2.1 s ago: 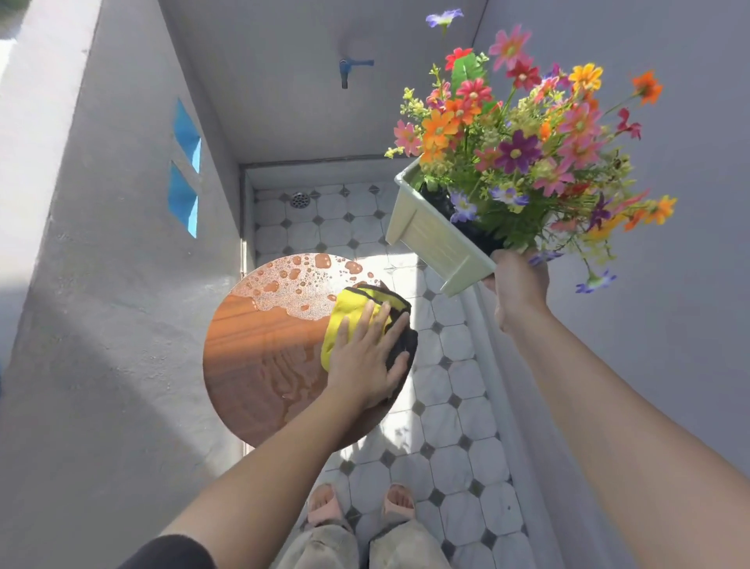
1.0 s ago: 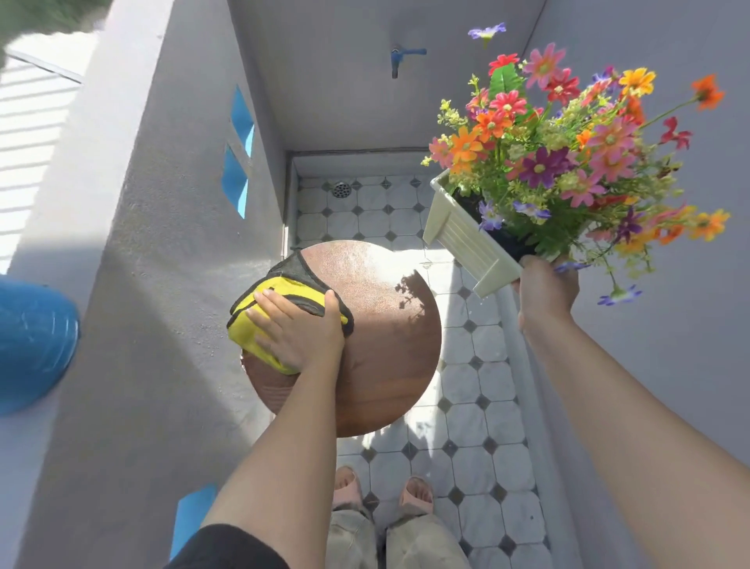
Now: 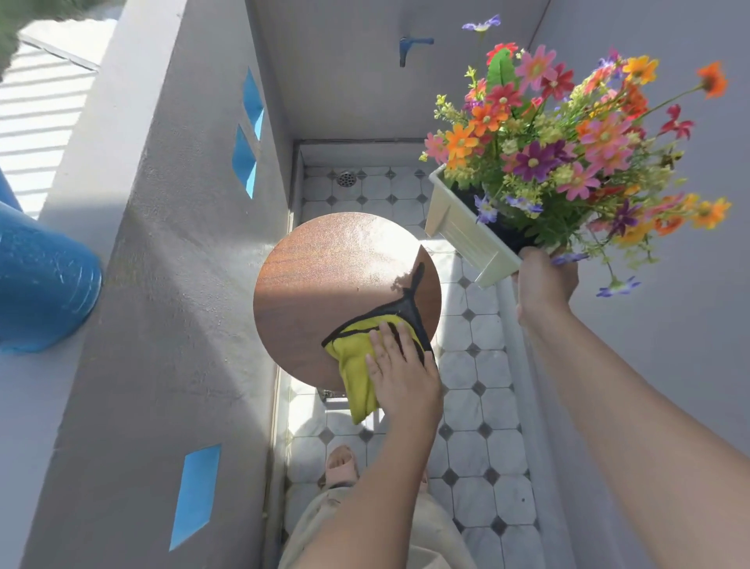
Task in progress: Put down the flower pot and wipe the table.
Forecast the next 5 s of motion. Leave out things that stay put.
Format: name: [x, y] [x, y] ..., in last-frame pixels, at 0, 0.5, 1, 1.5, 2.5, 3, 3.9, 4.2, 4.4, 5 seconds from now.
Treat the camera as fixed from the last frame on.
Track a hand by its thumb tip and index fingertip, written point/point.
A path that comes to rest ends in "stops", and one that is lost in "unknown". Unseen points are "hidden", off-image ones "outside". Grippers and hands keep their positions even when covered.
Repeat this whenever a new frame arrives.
white planter with colorful flowers: [533, 185] [545, 186] [540, 178] [533, 188] [541, 182] [548, 186] [553, 185] [557, 180] [555, 179] [559, 168]
yellow and black cloth: [375, 350] [350, 289] [296, 333] [314, 330] [365, 335] [383, 343] [371, 223] [429, 316] [403, 260] [415, 329]
left hand: [423, 348]/[392, 323] [377, 280]/[367, 254] [331, 319]/[294, 301] [372, 379]/[326, 309] [351, 311]/[356, 294] [376, 379]/[385, 349] [378, 239]/[375, 216] [420, 333]/[430, 314] [396, 280]/[395, 260] [411, 356]/[418, 332]
right hand: [523, 259]/[535, 259] [533, 256]/[544, 253] [528, 248]/[542, 245] [526, 255]/[540, 252] [535, 251]/[547, 248] [540, 254]/[551, 251] [544, 250]/[551, 245] [548, 246]/[556, 245] [547, 247]/[557, 246] [553, 242]/[561, 239]

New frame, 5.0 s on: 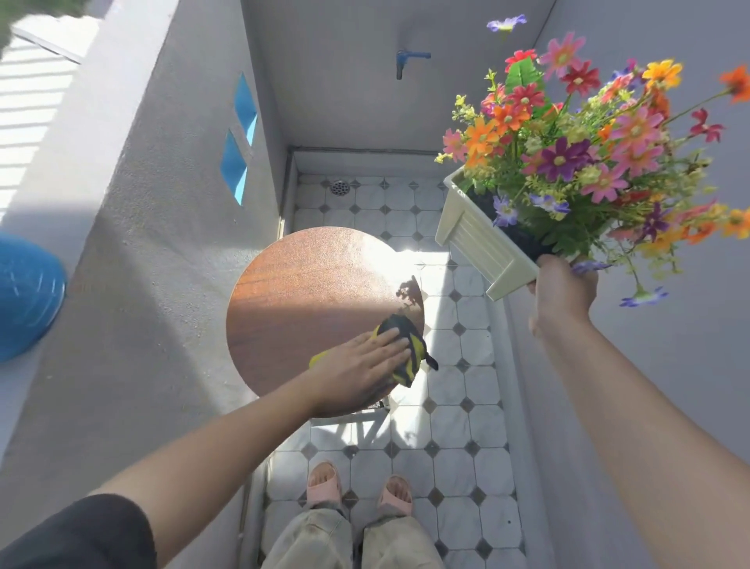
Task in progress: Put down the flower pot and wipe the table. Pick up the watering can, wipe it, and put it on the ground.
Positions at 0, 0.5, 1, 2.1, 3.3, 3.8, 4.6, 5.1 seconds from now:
white planter with colorful flowers: [548, 190] [547, 194] [559, 184] [300, 269] [306, 321] [315, 289] stops
yellow and black cloth: [396, 351] [291, 266] [369, 382] [208, 345] [227, 396] [84, 474] outside outside
left hand: [390, 380]/[400, 354] [299, 295]/[296, 278] [349, 411]/[371, 392] [230, 284]/[235, 293] [219, 359]/[229, 348] [83, 422]/[81, 364] unknown
right hand: [540, 267]/[549, 264] [537, 269]/[544, 264] [547, 266]/[558, 261] [370, 309]/[383, 305] [369, 366]/[377, 351] [162, 389]/[157, 407] outside outside

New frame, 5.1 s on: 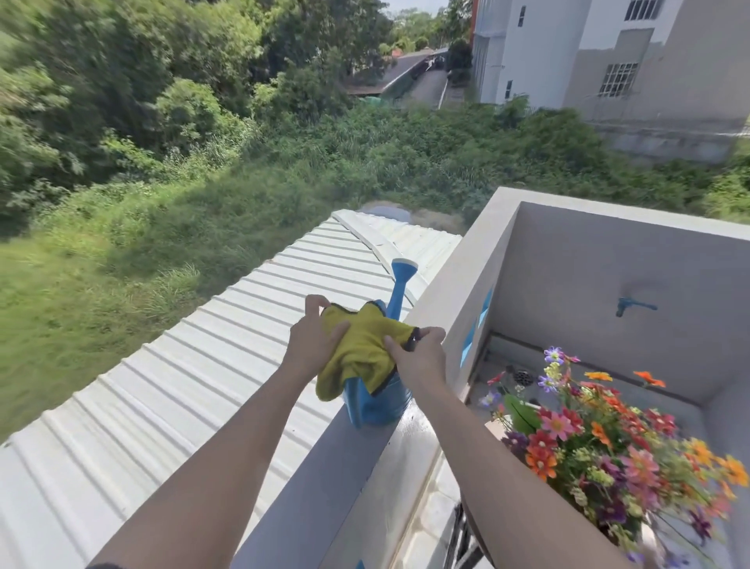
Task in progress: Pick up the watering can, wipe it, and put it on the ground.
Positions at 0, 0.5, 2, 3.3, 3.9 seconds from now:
yellow and black cloth: [361, 348] [364, 356] outside outside outside
blue watering can: [377, 385] [384, 384] outside outside outside
left hand: [346, 319]/[332, 312] [383, 331]/[357, 332] outside/[736, 219] outside outside
right hand: [387, 335]/[411, 327] [390, 348]/[387, 321] outside outside outside

